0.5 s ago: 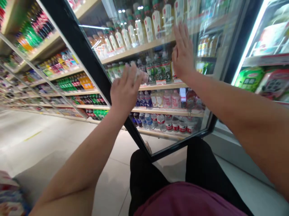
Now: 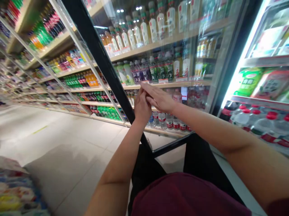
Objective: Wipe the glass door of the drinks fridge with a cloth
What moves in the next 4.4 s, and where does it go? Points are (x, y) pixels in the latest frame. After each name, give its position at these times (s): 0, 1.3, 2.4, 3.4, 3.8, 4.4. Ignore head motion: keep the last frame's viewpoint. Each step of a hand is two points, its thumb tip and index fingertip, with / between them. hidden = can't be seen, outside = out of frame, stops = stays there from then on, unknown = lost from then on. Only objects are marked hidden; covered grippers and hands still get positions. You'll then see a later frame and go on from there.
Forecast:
small crumpled pale cloth: (144, 88) (162, 94) (164, 74) (201, 71) (186, 72) (161, 90)
left hand: (150, 98)/(147, 89) (147, 87)/(140, 72) (151, 86)/(146, 72) stops
right hand: (147, 99)/(139, 87) (163, 101)/(154, 98) (165, 86)/(160, 76) (197, 72)/(201, 63) (180, 82)/(182, 70) (163, 95)/(158, 86)

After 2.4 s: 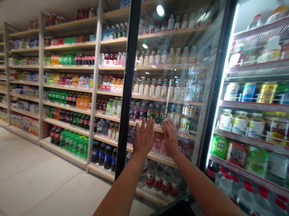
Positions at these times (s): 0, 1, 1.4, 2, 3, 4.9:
small crumpled pale cloth: (167, 124) (192, 129) (183, 127) (162, 137) (171, 127) hidden
right hand: (165, 134)/(164, 125) (189, 129)/(191, 123) (177, 133)/(179, 125) (162, 141)/(160, 133) (168, 134)/(169, 125) unknown

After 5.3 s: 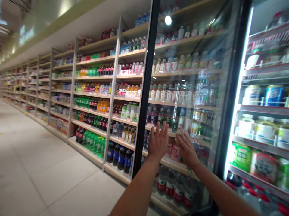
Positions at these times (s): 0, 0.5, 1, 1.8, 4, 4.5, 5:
small crumpled pale cloth: (180, 136) (178, 132) (179, 138) (181, 135) (197, 121) (171, 142) (204, 131)
right hand: (180, 145)/(177, 137) (178, 144)/(175, 136) (178, 147)/(175, 138) (179, 145)/(177, 135) (192, 123)/(197, 115) (174, 151)/(169, 145) (197, 134)/(200, 125)

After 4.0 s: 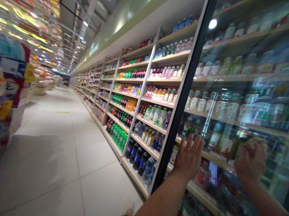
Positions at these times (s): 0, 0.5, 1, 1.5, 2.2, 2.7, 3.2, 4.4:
small crumpled pale cloth: (253, 146) (204, 163) (264, 165) (235, 165) (204, 166) (261, 160) (258, 145) (248, 134)
right hand: (243, 147)/(253, 138) (207, 175)/(202, 166) (249, 164)/(257, 153) unknown

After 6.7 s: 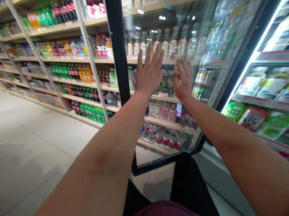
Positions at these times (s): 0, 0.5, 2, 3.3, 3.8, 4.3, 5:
small crumpled pale cloth: (181, 65) (184, 57) (200, 74) (208, 96) (208, 93) (197, 77) (183, 63)
left hand: (167, 80)/(168, 47) (164, 71)/(166, 49) (171, 80)/(167, 48) (167, 71)/(168, 49) (167, 72)/(169, 48) (167, 71)/(169, 49) (168, 79)/(169, 49)
right hand: (177, 76)/(177, 63) (180, 69)/(180, 55) (196, 79)/(199, 66) (204, 98)/(210, 90) (204, 95)/(208, 86) (192, 86)/(194, 72) (183, 73)/(177, 58)

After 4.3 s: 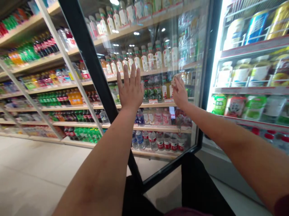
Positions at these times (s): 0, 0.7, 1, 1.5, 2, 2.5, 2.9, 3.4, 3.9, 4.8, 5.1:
small crumpled pale cloth: (176, 82) (159, 74) (157, 76) (149, 99) (149, 106) (153, 52) (162, 111) (165, 124) (155, 105) (148, 99) (153, 110)
left hand: (145, 84)/(142, 66) (148, 90)/(142, 67) (144, 85)/(140, 67) (139, 85)/(136, 69) stops
right hand: (174, 90)/(172, 78) (161, 81)/(153, 71) (158, 84)/(151, 73) (153, 104)/(145, 97) (156, 112)/(146, 110) (153, 61)/(148, 46) (163, 117)/(160, 110) (167, 132)/(163, 126) (158, 112)/(152, 105) (154, 108)/(144, 103) (162, 114)/(152, 114)

